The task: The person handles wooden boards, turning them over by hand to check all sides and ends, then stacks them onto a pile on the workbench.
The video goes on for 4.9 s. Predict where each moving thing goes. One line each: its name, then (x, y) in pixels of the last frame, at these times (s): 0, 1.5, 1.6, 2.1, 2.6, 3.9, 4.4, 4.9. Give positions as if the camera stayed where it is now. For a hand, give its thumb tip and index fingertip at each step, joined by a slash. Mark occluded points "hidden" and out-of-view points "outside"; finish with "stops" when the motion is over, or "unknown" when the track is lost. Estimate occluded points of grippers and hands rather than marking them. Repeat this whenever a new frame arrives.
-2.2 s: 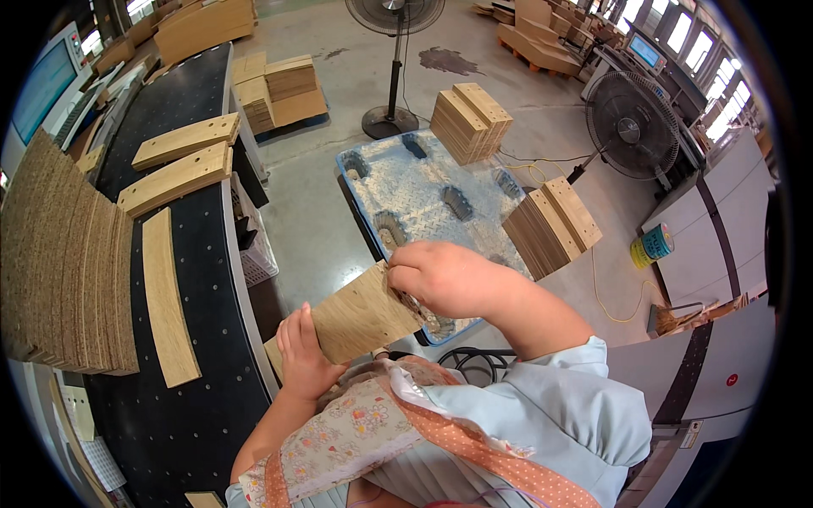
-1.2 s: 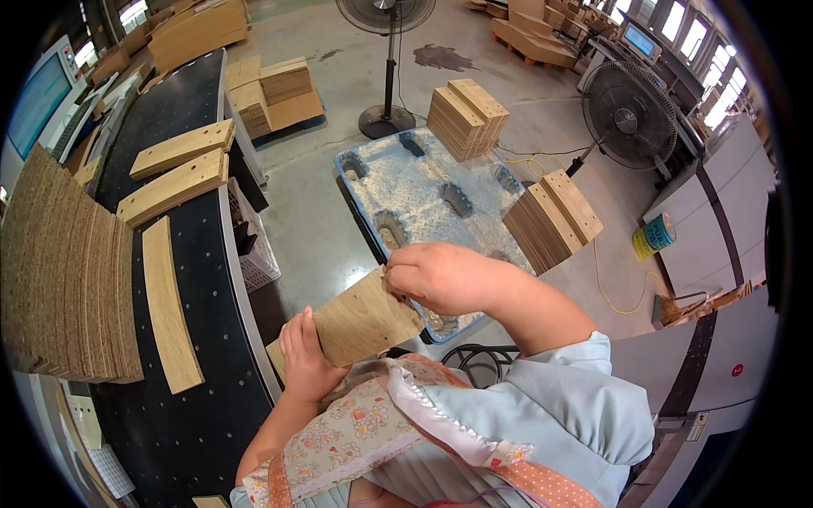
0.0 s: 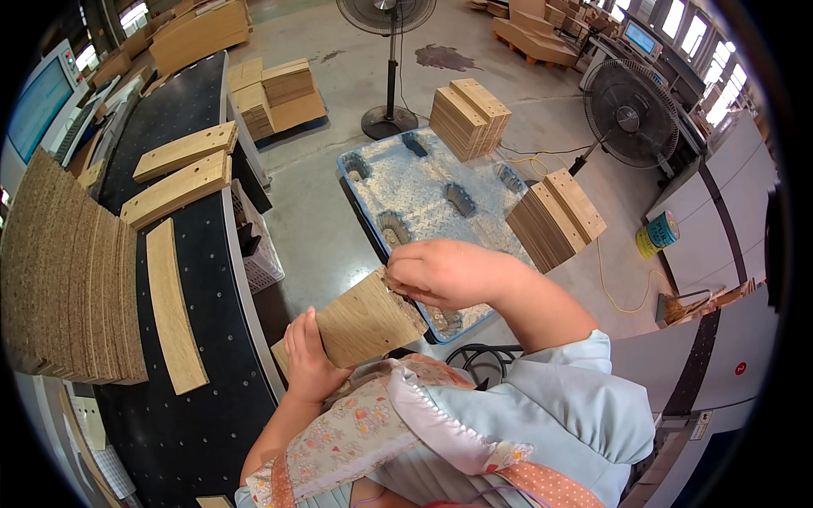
bundle of drilled wooden boards: (353, 325) (225, 326) (224, 330) (216, 349) (216, 346) (214, 347) (202, 333) (326, 325)
left hand: (358, 354)/(312, 308) (165, 329)/(186, 295) (149, 330)/(172, 300) (137, 346)/(160, 316) (139, 342)/(167, 313) (138, 353)/(159, 322) (226, 343)/(209, 309) (347, 348)/(306, 294)
right hand: (407, 291)/(404, 284) (376, 285)/(373, 280) (360, 297)/(357, 291) (330, 331)/(326, 321) (337, 341)/(324, 327) (305, 320)/(287, 312) (344, 254)/(335, 246) (354, 306)/(354, 293)

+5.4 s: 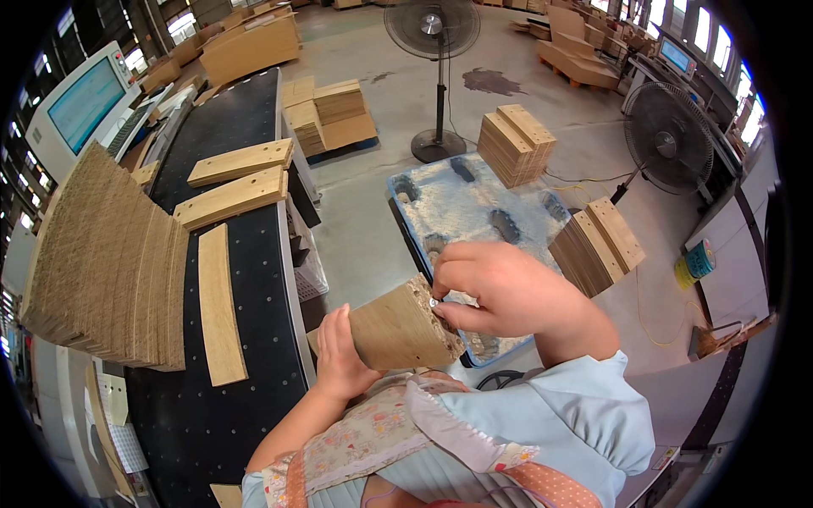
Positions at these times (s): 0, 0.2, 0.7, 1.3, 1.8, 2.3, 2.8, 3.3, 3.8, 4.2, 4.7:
bundle of drilled wooden boards: (385, 331) (389, 327) (402, 327) (400, 327) (288, 312) (286, 338) (279, 338) (277, 338) (284, 340) (283, 335) (285, 327)
left hand: (389, 359)/(347, 305) (388, 354)/(350, 304) (399, 350)/(366, 305) (394, 351)/(364, 307) (278, 307)/(276, 288) (204, 315)/(236, 301) (202, 315)/(230, 301) (201, 319)/(230, 304) (198, 320)/(228, 303) (200, 318)/(228, 300) (220, 318)/(245, 300)
right hand: (446, 309)/(449, 295) (457, 310)/(463, 297) (477, 303)/(479, 296) (470, 302)/(470, 296) (420, 314)/(418, 310) (407, 351)/(400, 344) (396, 352)/(391, 345) (390, 353)/(385, 342) (371, 338)/(349, 312) (376, 325)/(355, 306) (406, 313)/(385, 276)

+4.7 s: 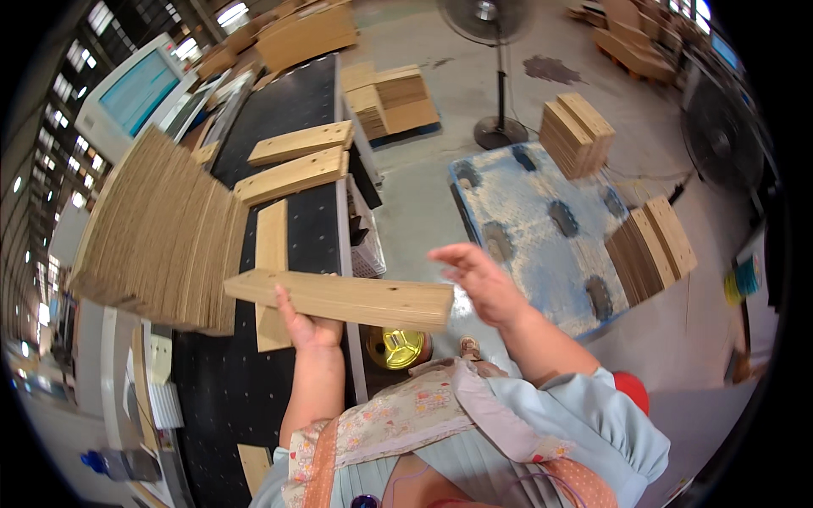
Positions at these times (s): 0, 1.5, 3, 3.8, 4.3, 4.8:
bundle of drilled wooden boards: (338, 298) (287, 159) (284, 180) (284, 179) (283, 178) (284, 173)
left hand: (275, 285)/(301, 271) (353, 328)/(316, 315) (353, 346)/(305, 347) (350, 347)/(303, 348) (351, 344)/(305, 339) (259, 386)/(233, 383)
right hand: (455, 292)/(438, 255) (330, 174)/(314, 145) (321, 186)/(292, 161) (326, 183)/(296, 160) (323, 186)/(294, 161) (295, 213)/(276, 198)

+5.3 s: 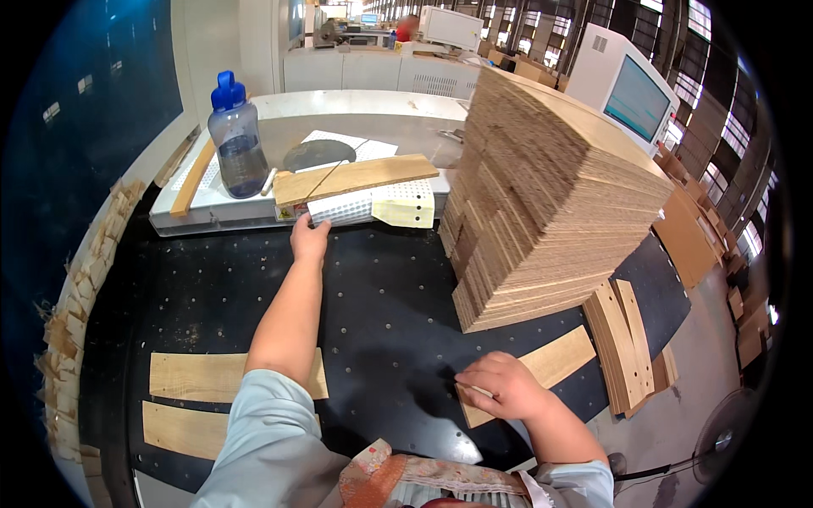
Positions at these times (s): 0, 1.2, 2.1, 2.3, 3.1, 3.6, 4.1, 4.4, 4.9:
left hand: (331, 221)/(319, 216) (329, 226)/(330, 217) (320, 211)/(313, 200) (321, 210)/(315, 202) (321, 206)/(316, 201) stops
right hand: (471, 390)/(464, 378) (364, 209)/(366, 185) (363, 203)/(362, 194) (365, 201)/(363, 192) (348, 199)/(345, 196) (362, 198)/(366, 191) (363, 199)/(365, 191) (362, 200)/(364, 191) (377, 197)/(371, 191)

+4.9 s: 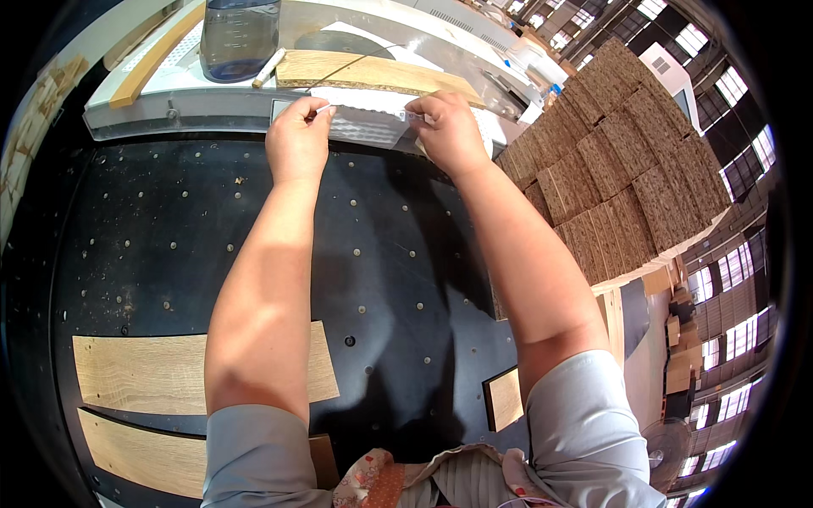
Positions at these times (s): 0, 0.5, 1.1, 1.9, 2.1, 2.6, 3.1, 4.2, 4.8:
sheet of small round stickers: (365, 121) (363, 123) (382, 138) stops
left hand: (331, 108)/(323, 103) (329, 109)/(320, 104) (412, 106)/(413, 70) (562, 386)/(599, 366) stops
right hand: (417, 122)/(411, 112) (414, 120)/(409, 121) (581, 395)/(586, 393) (582, 398)/(581, 398) (586, 398)/(585, 397) (591, 395)/(591, 395) (589, 392)/(589, 393) (586, 390)/(584, 395) (594, 388)/(580, 383)

